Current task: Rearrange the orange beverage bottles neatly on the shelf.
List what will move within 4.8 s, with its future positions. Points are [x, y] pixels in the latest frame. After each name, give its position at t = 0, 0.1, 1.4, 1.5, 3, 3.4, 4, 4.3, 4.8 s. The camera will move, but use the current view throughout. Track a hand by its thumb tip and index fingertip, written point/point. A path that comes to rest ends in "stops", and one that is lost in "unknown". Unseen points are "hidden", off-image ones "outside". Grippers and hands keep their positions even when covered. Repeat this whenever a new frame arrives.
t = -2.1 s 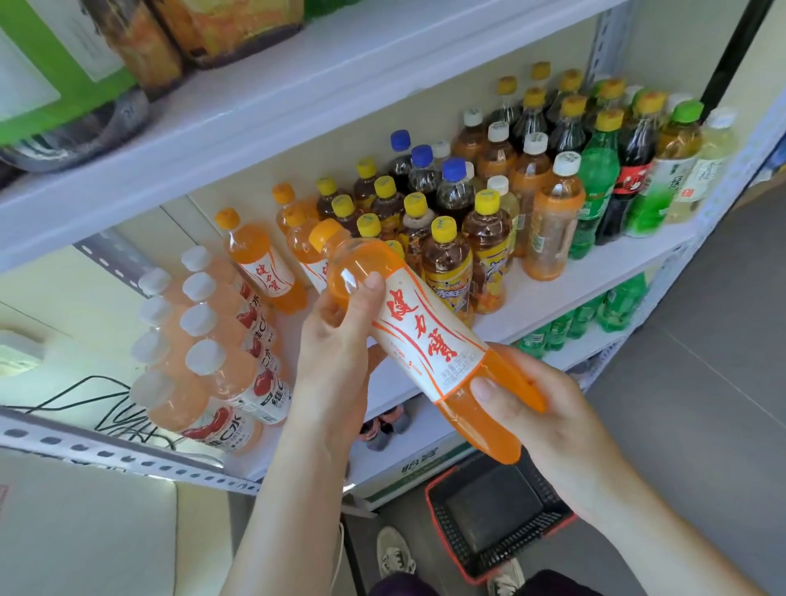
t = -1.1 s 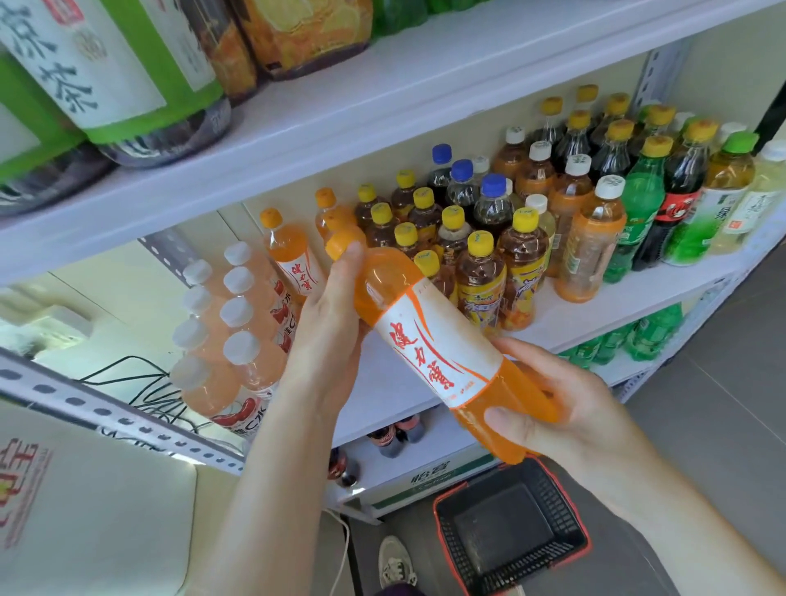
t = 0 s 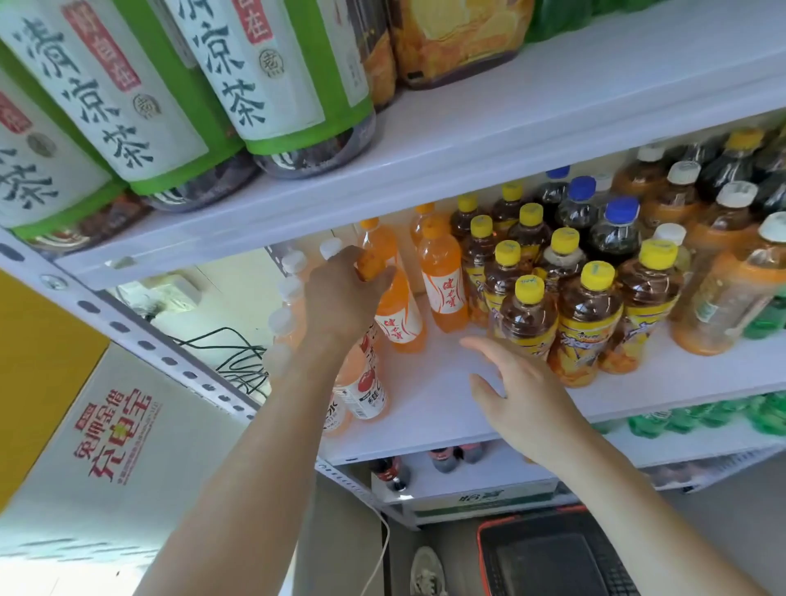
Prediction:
orange soda bottle with white label: [393, 301] [389, 290] [381, 286] stops
orange soda bottle with white label: [443, 276] [443, 276] [440, 358] [446, 385] [580, 450] [565, 443] [554, 427] [550, 424] [534, 422]
left hand: [390, 260]/[371, 258] [385, 254]/[367, 252] [463, 366]/[440, 295] [490, 387]/[446, 317] [493, 336]/[474, 311] [488, 343]/[465, 321] [470, 305]/[454, 288] [478, 317]/[465, 310] [462, 349]/[451, 308]
right hand: [469, 373]/[458, 331] [462, 351]/[450, 311] [431, 314]/[429, 285] [436, 327]/[443, 289] [610, 511]/[628, 412] [619, 545]/[627, 411] [643, 539]/[608, 413] [581, 522]/[623, 405] [619, 463]/[561, 449]

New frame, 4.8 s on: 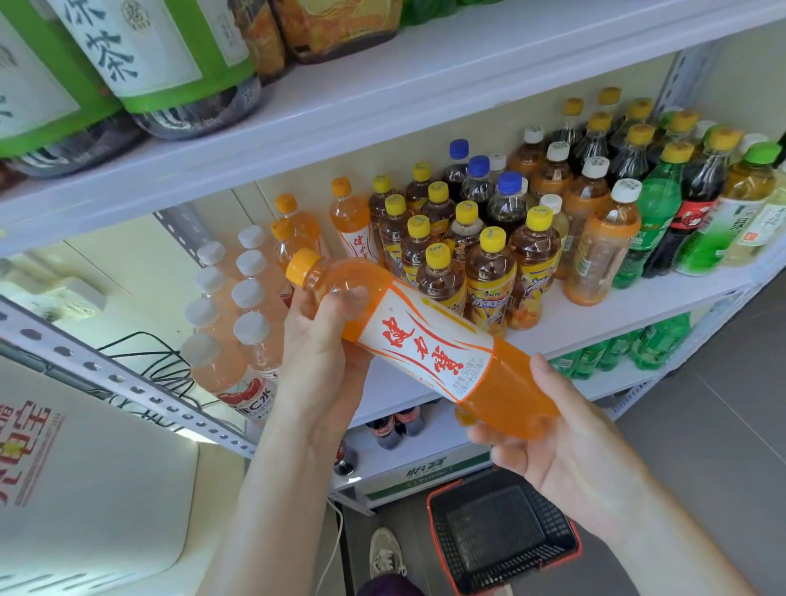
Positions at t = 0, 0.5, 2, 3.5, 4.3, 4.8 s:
orange soda bottle with white label: [424, 344] [414, 361] [309, 298] [296, 283] stops
orange soda bottle with white label: [354, 224] [354, 224] [354, 224] [366, 295] [413, 401] [400, 401]
left hand: [369, 299]/[361, 269] [311, 274]/[329, 288] [307, 264]/[290, 257] [361, 266]/[353, 258] unknown
right hand: [508, 384]/[466, 383] [470, 443]/[484, 351] [327, 350]/[325, 296] [435, 335]/[434, 287] [510, 363]/[482, 369] [478, 376]/[460, 385]

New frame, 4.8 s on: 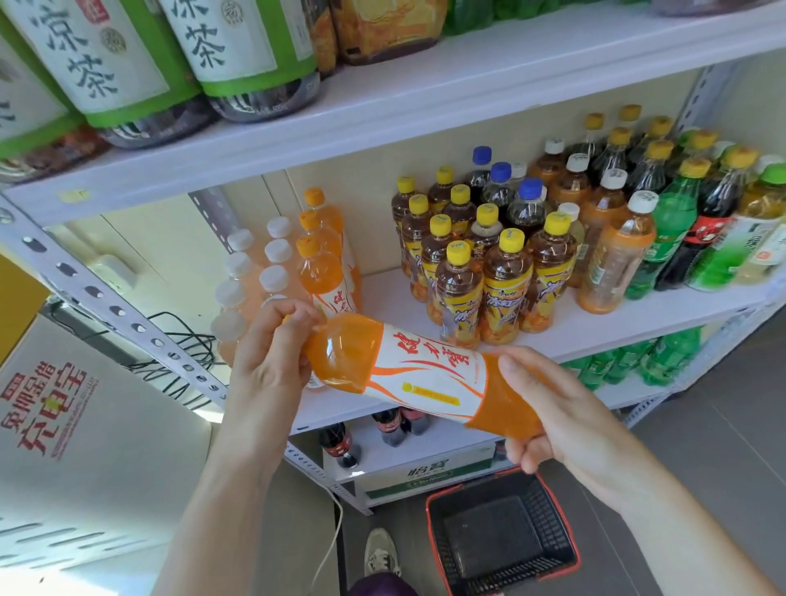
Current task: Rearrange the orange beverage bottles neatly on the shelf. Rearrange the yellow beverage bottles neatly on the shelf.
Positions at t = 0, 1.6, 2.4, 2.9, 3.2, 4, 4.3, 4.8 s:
orange soda bottle with white label: [424, 372] [457, 352] [421, 336] [361, 325] [339, 306] [342, 302] [367, 318] [367, 318]
yellow-capped iced tea bottle: [459, 296] [459, 296] [459, 296] [459, 296] [459, 296] [459, 296] [463, 305] [446, 321]
left hand: [299, 313]/[320, 326] [344, 267]/[353, 290] [357, 282]/[347, 287] [353, 303]/[339, 284] [346, 285]/[332, 263] [327, 283]/[310, 258] [465, 262]/[466, 231] [412, 239]/[415, 251]

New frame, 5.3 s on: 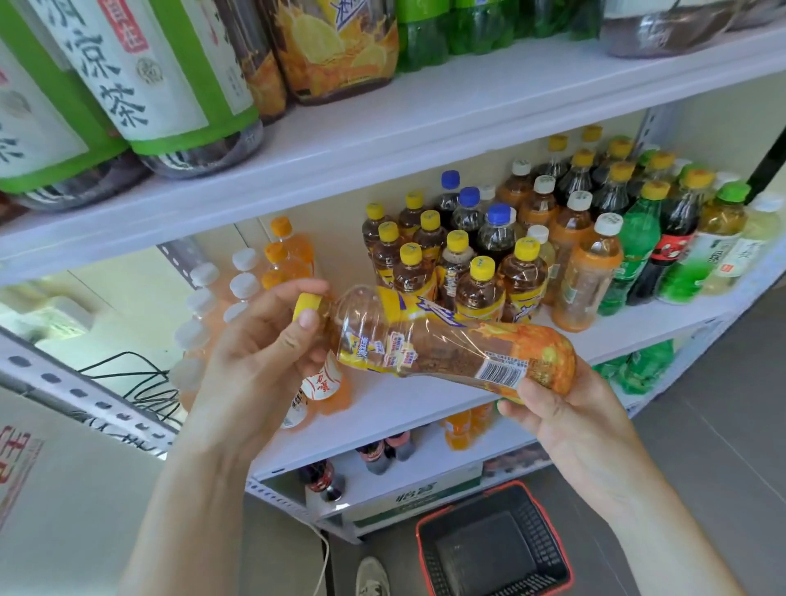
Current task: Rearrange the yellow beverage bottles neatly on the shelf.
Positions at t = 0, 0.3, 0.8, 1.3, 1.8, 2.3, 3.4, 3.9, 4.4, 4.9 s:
yellow-capped iced tea bottle: [440, 347] [438, 345] [439, 346] [434, 346] [454, 353] [438, 354] [380, 325] [354, 280] [359, 276] [343, 276]
yellow-capped iced tea bottle: [415, 278] [415, 278] [415, 278] [415, 278] [415, 278] [415, 278] [415, 278] [415, 278] [412, 302] [423, 316]
left hand: [315, 318]/[331, 292] [297, 282]/[322, 292] [303, 311]/[326, 288] [305, 259]/[318, 307] [365, 280]/[371, 284] [357, 277]/[357, 283] [364, 275]/[350, 274] [344, 246]/[332, 235] [344, 252]/[344, 218] [333, 252]/[326, 225]
right hand: [518, 397]/[511, 349] [529, 402]/[523, 318] [574, 357]/[535, 313] [527, 381]/[503, 342] [559, 347]/[502, 355] [545, 356]/[491, 392] [412, 362]/[418, 335] [400, 285]/[412, 231] [390, 299]/[401, 271] [416, 308]/[426, 290]

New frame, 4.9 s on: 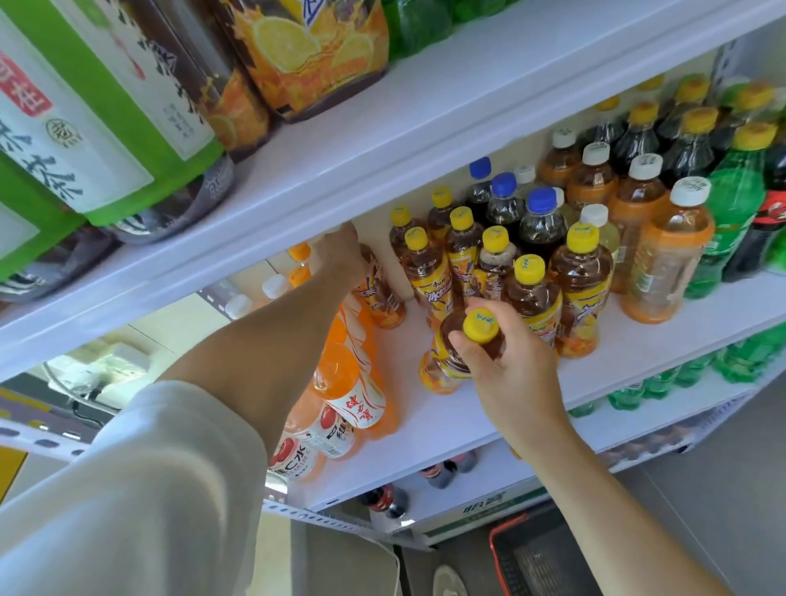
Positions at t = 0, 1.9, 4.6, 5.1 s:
yellow-capped iced tea bottle: [458, 350] outside outside [519, 522]
left hand: [361, 267]/[350, 239] [383, 437]/[351, 367] [389, 420]/[402, 386] [359, 356]/[368, 382]
right hand: [453, 330]/[463, 306] [595, 532]/[563, 408] [722, 402]/[613, 428] [618, 450]/[575, 478]

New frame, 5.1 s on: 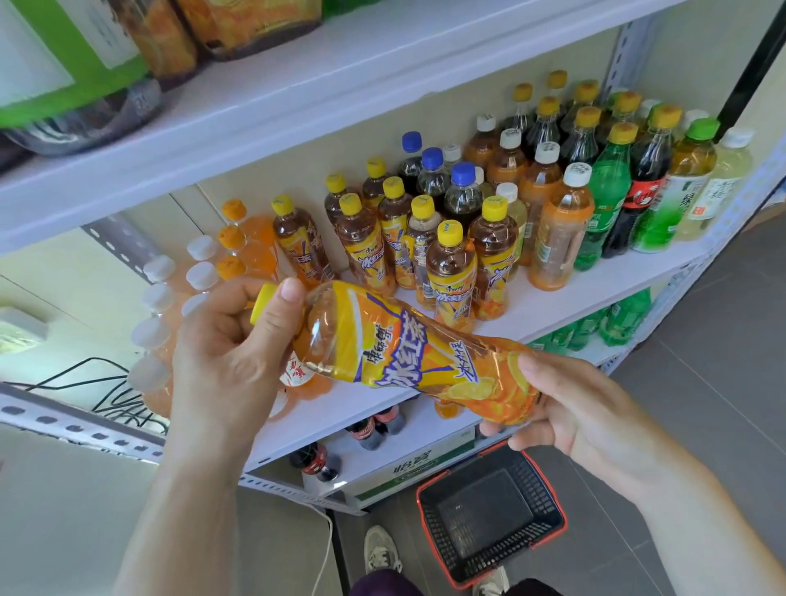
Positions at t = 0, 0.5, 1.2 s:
yellow-capped iced tea bottle: [405, 350] [402, 353] [319, 277]
left hand: [289, 278]/[299, 313] [329, 296]/[321, 298] [313, 246]/[294, 237]
right hand: [507, 368]/[476, 397] [495, 354]/[467, 376] [425, 293]/[413, 260]

